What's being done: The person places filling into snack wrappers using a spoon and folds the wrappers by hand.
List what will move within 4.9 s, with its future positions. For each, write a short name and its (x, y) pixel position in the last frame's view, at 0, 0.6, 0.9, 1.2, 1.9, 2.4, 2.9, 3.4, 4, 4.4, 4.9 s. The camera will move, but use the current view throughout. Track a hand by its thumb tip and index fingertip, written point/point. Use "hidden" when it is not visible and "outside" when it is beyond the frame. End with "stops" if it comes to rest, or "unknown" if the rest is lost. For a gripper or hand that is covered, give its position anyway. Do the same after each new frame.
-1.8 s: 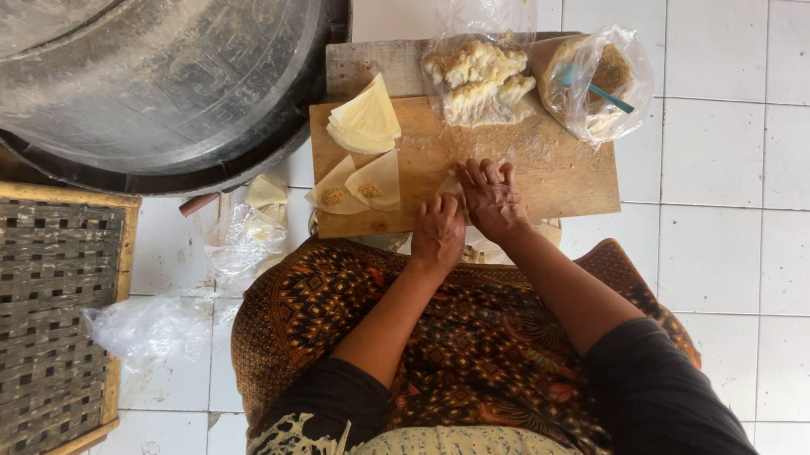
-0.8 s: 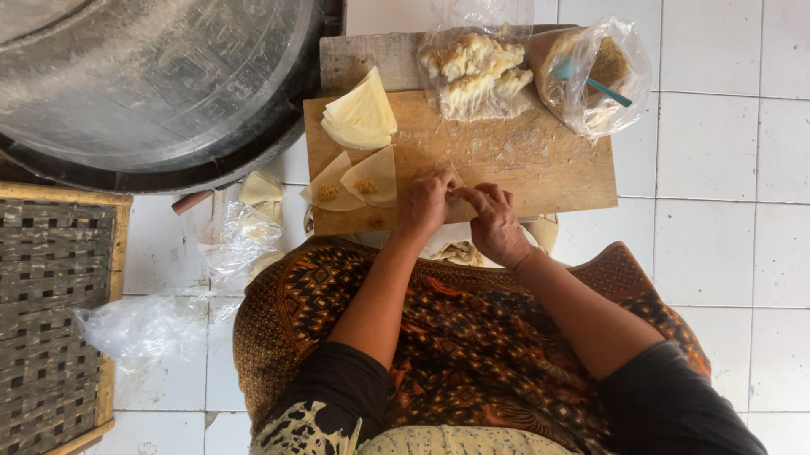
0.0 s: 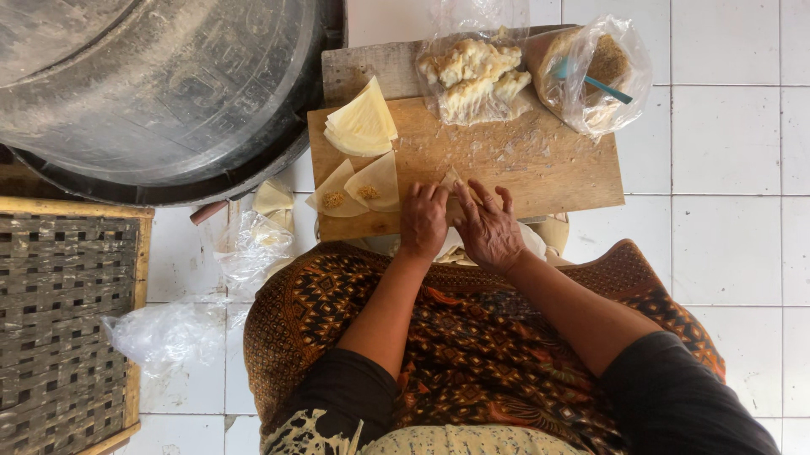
thin filled snack wrapper: (453, 195) (455, 184) (442, 170) (449, 163) hidden hidden hidden hidden hidden hidden hidden
thin filled snack wrapper: (375, 186) (375, 186) (375, 186) (375, 186) (374, 182) (379, 177) (421, 193) (419, 192) (417, 192) stops
left hand: (436, 202)/(444, 188) (434, 198)/(442, 173) (418, 181)/(422, 159) (363, 176)/(363, 163) (363, 173)/(360, 171) (368, 168)/(369, 168) (408, 185)/(409, 185) (406, 189)/(402, 185) (403, 188)/(403, 190) (415, 179)/(411, 188) (416, 191)/(412, 180)
right hand: (457, 221)/(460, 183) (461, 199)/(468, 161) (453, 188)/(445, 160) (454, 168)/(454, 144) (417, 178)/(394, 146) (397, 204)/(404, 191) (480, 188)/(469, 180) (492, 138)/(468, 134) (467, 183)/(431, 169) (444, 202)/(448, 195) (448, 207)/(429, 189)

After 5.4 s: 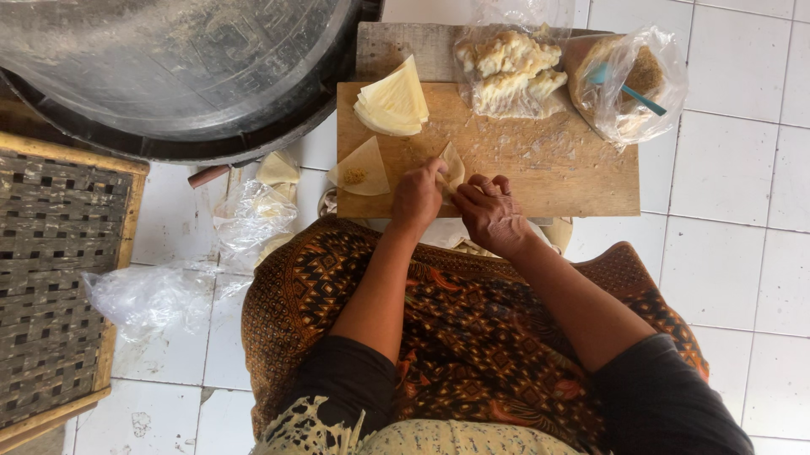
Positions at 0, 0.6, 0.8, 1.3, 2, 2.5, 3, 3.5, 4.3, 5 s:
thin filled snack wrapper: (361, 172) (361, 172) (361, 172) (361, 172) (361, 172) (361, 172) (361, 172) (361, 172) (366, 177) (420, 185)
left hand: (434, 181)/(443, 171) (448, 186)/(445, 185) (442, 181)/(445, 175) (436, 184)/(437, 181) (435, 176)/(442, 174) (443, 197)/(441, 164) (431, 183)/(439, 150) (355, 163)/(345, 146) (341, 169)/(339, 173) (393, 178)/(394, 178)
right hand: (470, 206)/(451, 193) (464, 182)/(467, 179) (454, 182)/(455, 183) (457, 186)/(462, 188) (464, 176)/(457, 175) (454, 190)/(466, 154) (454, 169)/(463, 131) (460, 168)/(472, 164) (389, 192)/(397, 186) (440, 184)/(447, 185)

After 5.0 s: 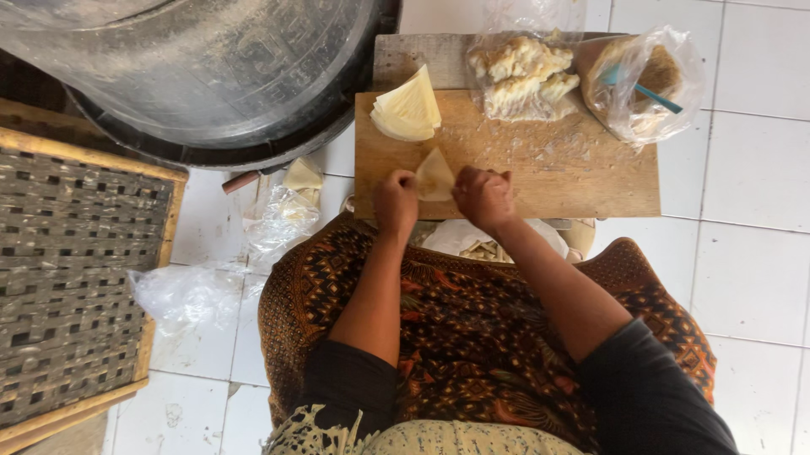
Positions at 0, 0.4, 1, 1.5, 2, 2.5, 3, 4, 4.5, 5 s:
thin filled snack wrapper: (434, 179) (475, 182) (482, 175) (485, 169) (488, 167) (491, 168) (490, 162) (482, 167) (486, 170) (487, 175)
left hand: (412, 178)/(413, 179) (461, 179)/(463, 178) (466, 192)/(473, 181) (469, 192)/(472, 187) (464, 188)/(466, 184) (471, 190)/(474, 189) (477, 198)/(478, 188) (475, 196)/(477, 190) (469, 190)/(477, 181) (465, 183)/(473, 182)
right hand: (458, 184)/(466, 185) (487, 189)/(487, 181) (483, 205)/(479, 194) (488, 187)/(488, 183) (484, 196)/(485, 188) (521, 158)/(511, 168) (532, 133)/(506, 143) (502, 181)/(488, 148) (512, 178)/(487, 158) (487, 197)/(489, 182)

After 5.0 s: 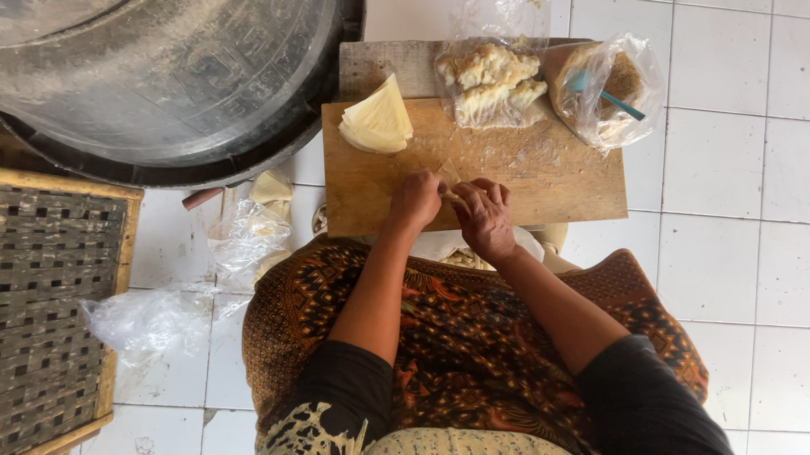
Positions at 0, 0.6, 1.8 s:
right hand: (454, 203)/(455, 189) (454, 195)/(456, 182) (451, 188)/(459, 171)

